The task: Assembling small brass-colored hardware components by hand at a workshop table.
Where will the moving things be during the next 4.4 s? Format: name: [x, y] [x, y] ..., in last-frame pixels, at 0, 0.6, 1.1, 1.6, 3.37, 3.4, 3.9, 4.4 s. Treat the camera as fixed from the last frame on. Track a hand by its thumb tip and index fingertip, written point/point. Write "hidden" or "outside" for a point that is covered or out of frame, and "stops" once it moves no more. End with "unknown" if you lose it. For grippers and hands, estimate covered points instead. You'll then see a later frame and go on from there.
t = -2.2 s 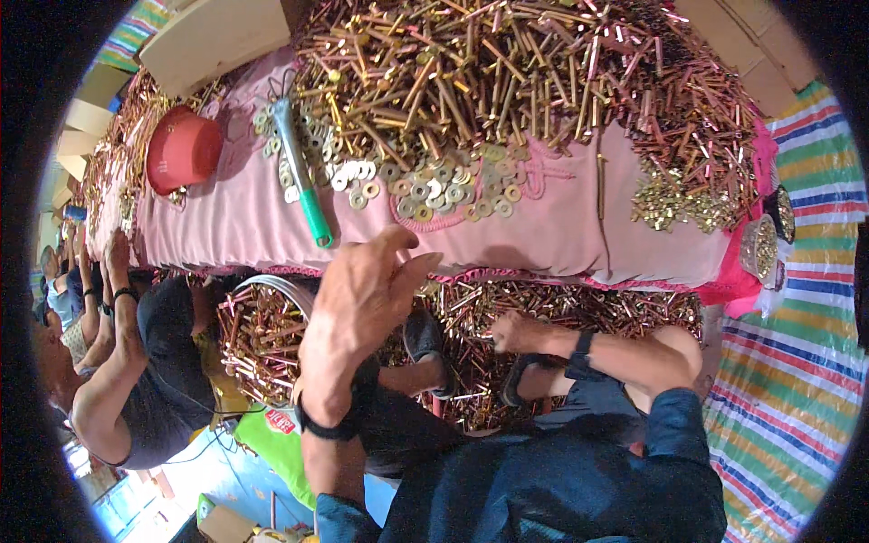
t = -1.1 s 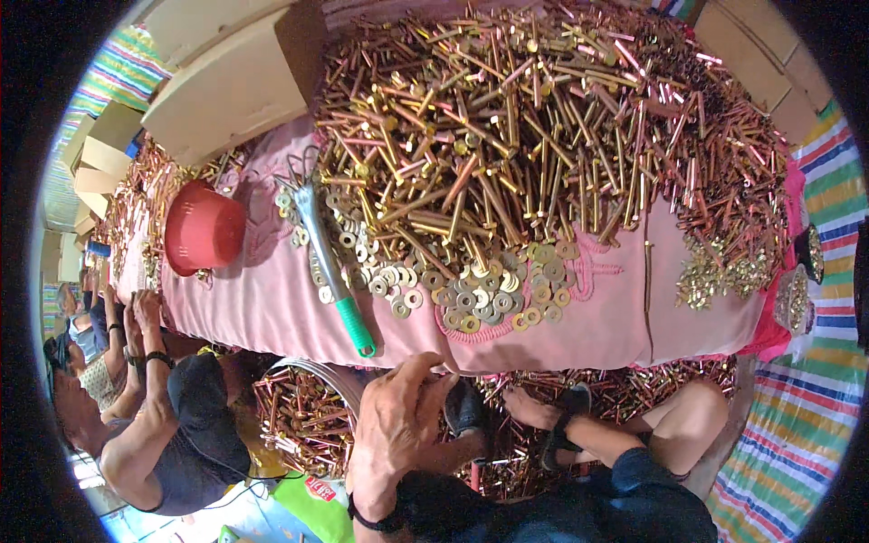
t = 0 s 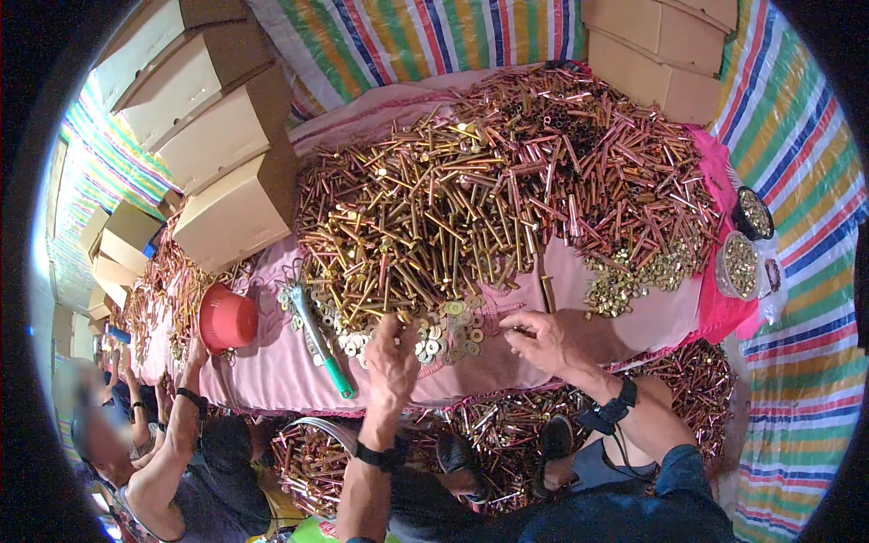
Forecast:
brass bolt: hidden [439, 345] [476, 358] [470, 357] [499, 346] [499, 347] [485, 350] [480, 357]
copper-colored sleeve tube: hidden hidden hidden hidden [516, 325] [513, 330] [499, 333] [505, 331]
left hand: [412, 330]/[409, 326] [447, 343]/[451, 342] [492, 356]/[488, 351] [477, 365]/[470, 334] [503, 355]/[501, 337] [503, 355]/[501, 338] [494, 363]/[490, 343] [495, 357]/[487, 337]
right hand: [509, 337]/[506, 328] [479, 346]/[478, 338] [486, 346]/[489, 348] [576, 268]/[571, 258] [507, 334]/[511, 322] [504, 338]/[509, 325] [494, 343]/[496, 332] [497, 341]/[497, 326]

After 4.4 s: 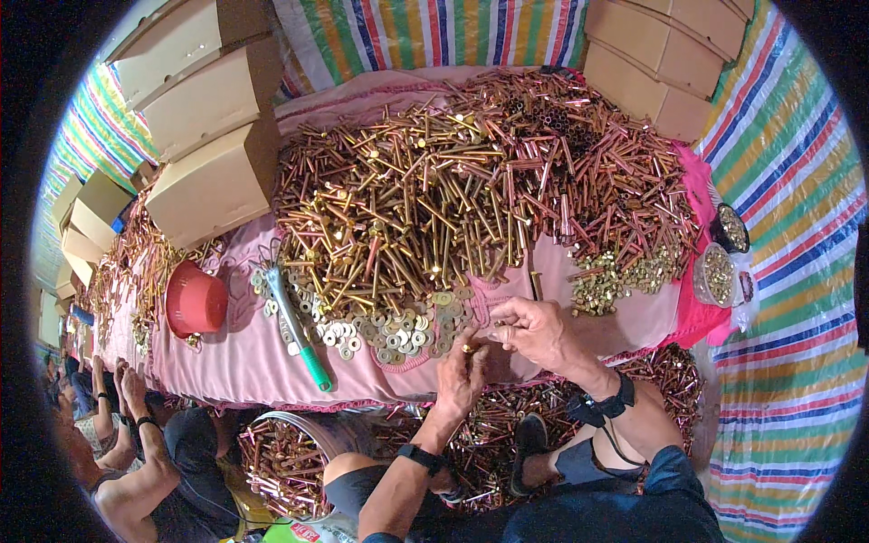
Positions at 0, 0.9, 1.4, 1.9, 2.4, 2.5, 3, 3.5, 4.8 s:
brass bolt: [535, 288] [535, 288] [535, 288] [535, 288] [535, 288] [535, 288] [535, 288] [535, 288] [484, 363]
left hand: [484, 351]/[476, 329] [491, 351]/[488, 335] [491, 354]/[489, 337] [491, 354]/[492, 342] [492, 354]/[493, 339] [491, 354]/[492, 338] [491, 358]/[492, 344] [491, 357]/[489, 346] [472, 366]/[473, 338]
right hand: [492, 333]/[491, 318] [487, 344]/[480, 329] [487, 344]/[479, 328] [481, 353]/[497, 334] [481, 356]/[481, 327] [483, 357]/[482, 334] [487, 352]/[494, 335] [483, 365]/[497, 347] [487, 341]/[494, 347]

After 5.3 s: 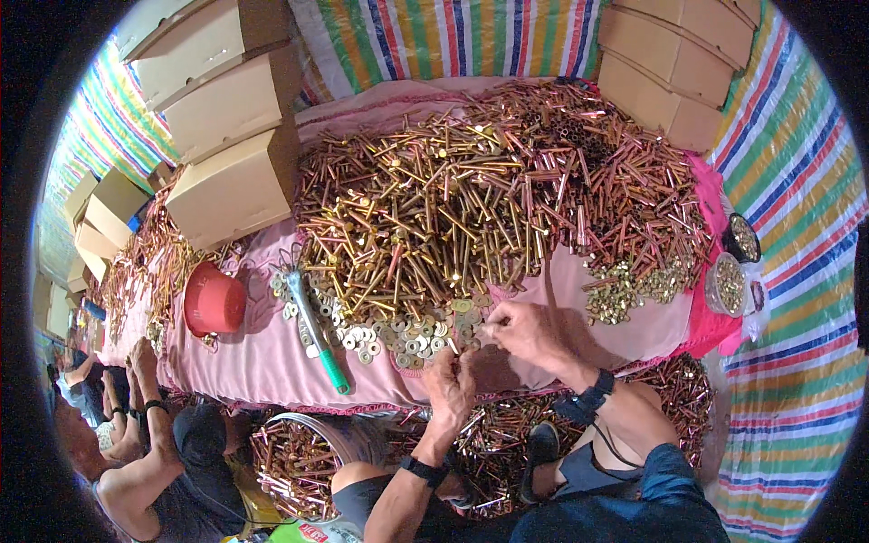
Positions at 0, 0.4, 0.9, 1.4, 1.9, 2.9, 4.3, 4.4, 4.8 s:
brass bolt: [454, 352] [484, 353] [494, 343] [501, 341] [508, 339] [502, 344] stops
flat metal washer: [487, 329] [489, 334] [492, 340] [499, 345] [506, 342] hidden hidden hidden hidden
copper-colored sleeve tube: hidden hidden [589, 255] [559, 271] [533, 314] hidden hidden hidden hidden
left hand: [468, 352]/[463, 355] [484, 359]/[486, 349] [504, 346]/[499, 344] [509, 343]/[501, 350] [509, 346]/[505, 341] [510, 349]/[500, 332] [504, 349]/[502, 338] [500, 352]/[501, 339] [496, 355]/[502, 340]
right hand: [485, 330]/[494, 325] [488, 331]/[494, 330] [585, 259]/[590, 256] [569, 282]/[567, 273] [551, 296]/[544, 296] [518, 336]/[512, 321] [508, 328]/[498, 320] [506, 330]/[497, 319] [508, 338]/[500, 325]

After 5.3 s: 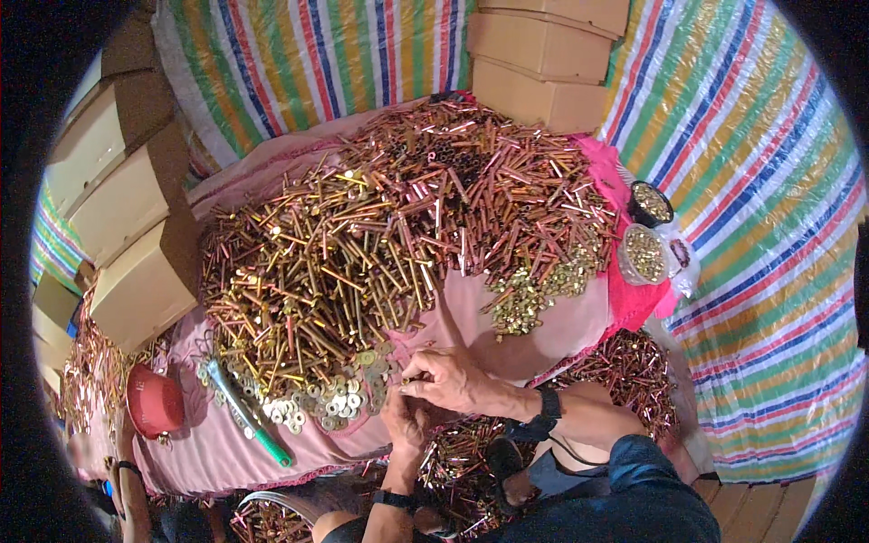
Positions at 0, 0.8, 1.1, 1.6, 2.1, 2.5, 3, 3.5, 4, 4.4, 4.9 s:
heap of small brass nuts: [538, 292] [538, 292] [538, 292] [538, 292] [528, 298] [524, 301] [515, 314] [512, 320] [485, 318] [495, 326] [498, 298]
left hand: [415, 398]/[414, 388] [419, 398]/[416, 385] [422, 397]/[417, 385] [419, 386]/[412, 386] [416, 390]/[411, 387] [413, 387]/[410, 385] [413, 387]/[407, 391] [419, 385]/[413, 388] [415, 385]/[409, 390] [414, 384]/[408, 391] [422, 380]/[414, 386]
right hand: [408, 385]/[408, 374] [410, 392]/[415, 376] [407, 404]/[427, 383] [519, 295]/[517, 298] [566, 243]/[583, 234] [550, 257]/[561, 262] [498, 268]/[510, 273] [551, 281]/[568, 268] [474, 298]/[508, 272] [481, 362]/[512, 303] [442, 327]/[467, 272]

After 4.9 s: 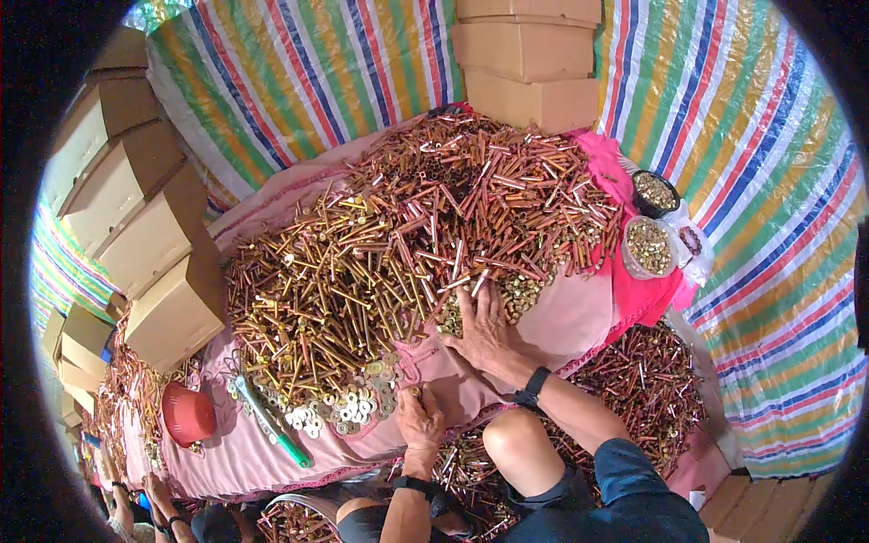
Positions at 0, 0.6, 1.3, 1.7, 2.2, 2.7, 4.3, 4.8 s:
brass bolt: [417, 395] [413, 401] [407, 397] [399, 405] [403, 403] [402, 404] [418, 385] [409, 393]
heap of small brass nuts: [486, 307] [483, 324] [483, 324] [483, 324] [483, 324] [483, 324] [479, 329] [471, 328]
left hand: [427, 389]/[420, 395] [424, 392]/[420, 394] [416, 392]/[410, 397] [407, 398]/[403, 404] [413, 397]/[409, 398] [410, 397]/[407, 398] [424, 385]/[416, 389] [428, 397]/[419, 397]
right hand: [444, 338]/[461, 284] [571, 241]/[593, 230] [482, 270]/[501, 264] [542, 282]/[557, 263] [529, 251]/[553, 228] [510, 248]/[530, 232] [483, 324]/[508, 272] [453, 373]/[447, 352]

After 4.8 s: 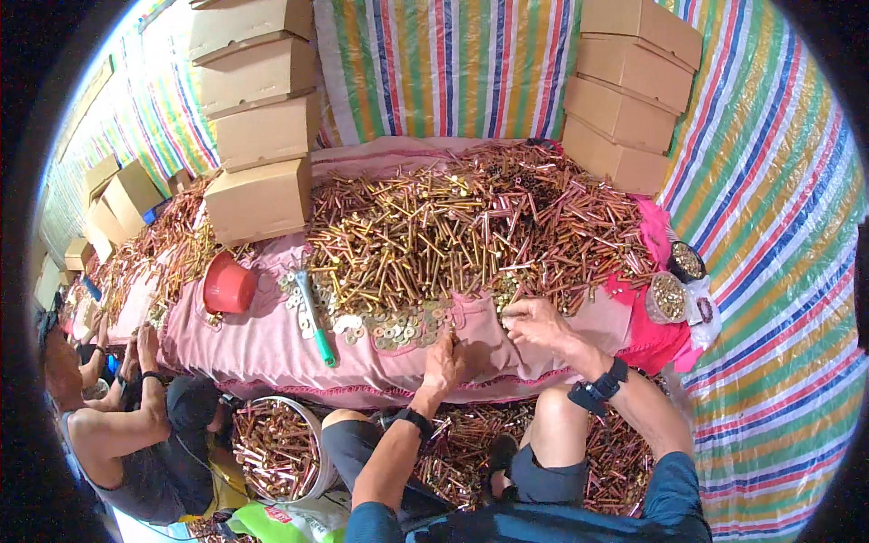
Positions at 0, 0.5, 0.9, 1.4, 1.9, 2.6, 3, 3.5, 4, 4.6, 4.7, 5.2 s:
brass bolt: [452, 337] [461, 390] [500, 418] hidden hidden hidden hidden hidden hidden hidden hidden hidden
brass bolt: hidden hidden hidden hidden hidden [370, 304] [504, 335] [458, 340] [466, 338] [442, 318] [438, 316] [458, 330]
copper-colored sleeve tube: hidden hidden hidden hidden hidden hidden hidden hidden hidden [533, 296] [522, 282] [507, 288]
small brass nut: [505, 318] [461, 384] [493, 409] hidden hidden hidden hidden hidden hidden hidden hidden hidden
left hand: [467, 346]/[458, 343] [470, 397]/[476, 384] [514, 429]/[508, 421] [390, 311]/[406, 298] [394, 280]/[406, 276] [371, 302]/[377, 309] [509, 339]/[516, 344] [463, 341]/[464, 332] [469, 342]/[470, 335] [449, 329]/[437, 304] [448, 327]/[440, 306] [460, 338]/[464, 333]
right hand: [503, 323]/[501, 310] [462, 383]/[466, 372] [489, 407]/[506, 404] [512, 356]/[514, 359] [505, 324]/[507, 326] [451, 325]/[453, 313] [461, 319]/[467, 321] [470, 309]/[469, 310] [478, 311]/[476, 313] [530, 297]/[529, 294] [524, 303]/[521, 297] [501, 297]/[502, 294]

